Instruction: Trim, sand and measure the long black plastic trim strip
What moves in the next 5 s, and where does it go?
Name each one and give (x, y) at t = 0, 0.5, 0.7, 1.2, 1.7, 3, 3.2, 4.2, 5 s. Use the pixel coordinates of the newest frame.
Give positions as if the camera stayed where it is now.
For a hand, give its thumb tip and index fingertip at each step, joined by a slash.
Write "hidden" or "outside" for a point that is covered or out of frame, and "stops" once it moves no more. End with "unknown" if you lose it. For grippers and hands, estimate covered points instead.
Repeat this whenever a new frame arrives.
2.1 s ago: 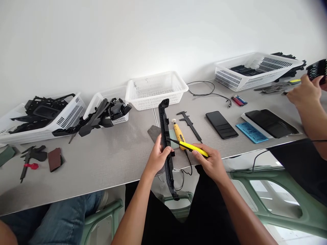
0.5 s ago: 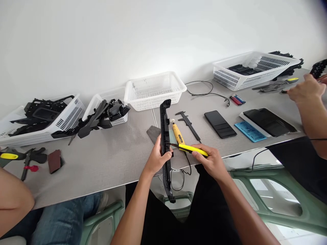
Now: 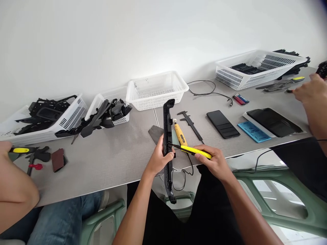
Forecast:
long black plastic trim strip: (168, 146) (168, 148) (168, 147) (168, 147) (168, 147) (168, 147) (168, 147) (166, 145) (164, 140)
yellow and black utility knife: (194, 151) (191, 153) (193, 153) (193, 153) (192, 152) (192, 145) (193, 148) (195, 151) (193, 148)
left hand: (175, 153)/(169, 132) (173, 152)/(171, 133) (174, 153)/(171, 133) (176, 154)/(171, 133) (176, 153)/(171, 134) (175, 154)/(170, 134) (176, 153)/(171, 133) (177, 152)/(165, 131) (174, 147)/(159, 127)

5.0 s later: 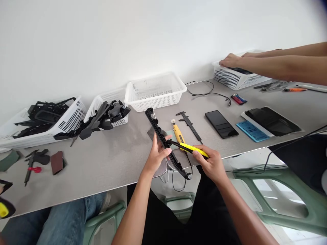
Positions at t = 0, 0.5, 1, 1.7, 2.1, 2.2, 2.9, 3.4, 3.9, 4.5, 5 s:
long black plastic trim strip: (163, 141) (161, 137) (158, 135) (159, 135) (158, 135) (158, 135) (159, 135) (158, 135) (158, 135) (163, 143) (163, 141)
yellow and black utility knife: (192, 148) (190, 150) (190, 148) (189, 148) (189, 147) (189, 148) (190, 149) (189, 148) (189, 148) (191, 153) (190, 156)
left hand: (173, 148)/(158, 128) (173, 146)/(150, 129) (172, 145)/(148, 130) (172, 144)/(148, 129) (172, 144)/(148, 129) (172, 144)/(148, 129) (172, 145)/(149, 129) (172, 145)/(149, 129) (172, 145)/(149, 129) (161, 140)/(155, 131) (162, 141)/(157, 130)

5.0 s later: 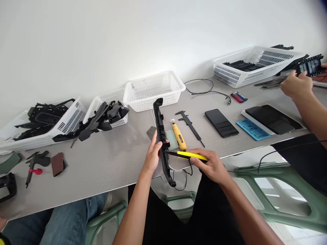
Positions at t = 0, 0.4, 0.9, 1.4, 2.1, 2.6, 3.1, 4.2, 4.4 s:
right hand: (189, 156)/(184, 153) (189, 158)/(185, 154) (189, 158)/(184, 156) (190, 156)/(185, 154) (189, 158)/(185, 157) (189, 157)/(185, 157) (190, 159)/(186, 159) (190, 161)/(188, 164) (190, 160)/(189, 163)

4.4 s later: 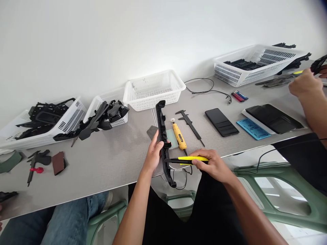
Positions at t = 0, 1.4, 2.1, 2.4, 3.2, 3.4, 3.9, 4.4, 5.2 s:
yellow and black utility knife: (191, 160) (189, 153) (191, 155) (192, 156) (193, 158) (193, 160) (191, 164) (188, 159) (190, 160)
right hand: (190, 160)/(189, 162) (190, 155)/(187, 156) (190, 156)/(186, 155) (191, 156)/(189, 157) (192, 159)/(189, 160) (193, 161)/(190, 162) (187, 167)/(186, 164) (185, 160)/(186, 161) (187, 160)/(190, 164)

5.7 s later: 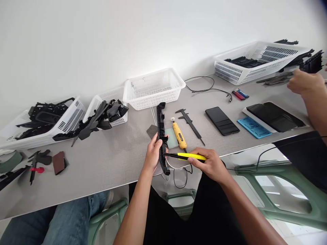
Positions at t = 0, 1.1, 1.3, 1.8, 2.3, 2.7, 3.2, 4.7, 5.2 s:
long black plastic trim strip: (162, 138) (163, 139) (162, 139) (163, 138) (164, 136) (162, 136) (158, 138) (147, 140) (140, 152)
yellow and black utility knife: (189, 157) (192, 160) (190, 157) (191, 159) (191, 153) (191, 153) (191, 152) (197, 147) (191, 148)
left hand: (165, 138)/(164, 130) (164, 139)/(165, 131) (164, 139)/(164, 130) (164, 139)/(165, 131) (164, 139)/(162, 129) (162, 138)/(158, 128) (158, 140)/(155, 129) (171, 145)/(162, 138) (174, 146)/(165, 140)
right hand: (187, 158)/(190, 163) (188, 161)/(191, 165) (188, 159)/(191, 163) (187, 159)/(191, 164) (188, 155)/(190, 159) (188, 154)/(190, 158) (189, 154)/(190, 157) (197, 148)/(196, 152) (190, 150)/(189, 149)

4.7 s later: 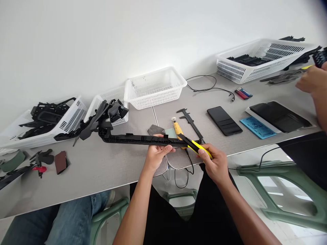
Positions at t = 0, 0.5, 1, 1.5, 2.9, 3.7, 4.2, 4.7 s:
long black plastic trim strip: (147, 140) (140, 152) (155, 170) (175, 171) (168, 167) (163, 170) (161, 172) (161, 175)
yellow and black utility knife: (198, 147) (192, 148) (192, 145) (191, 146) (191, 151) (192, 150) (192, 147) (193, 151)
left hand: (172, 145)/(163, 138) (175, 147)/(166, 140) (171, 145)/(170, 131) (169, 148)/(179, 144) (172, 143)/(163, 129) (170, 147)/(168, 131) (169, 151)/(167, 129) (171, 151)/(170, 132)
right hand: (198, 149)/(197, 153) (191, 150)/(190, 149) (190, 147)/(189, 147) (189, 147)/(188, 147) (188, 152)/(187, 150) (190, 151)/(189, 151) stops

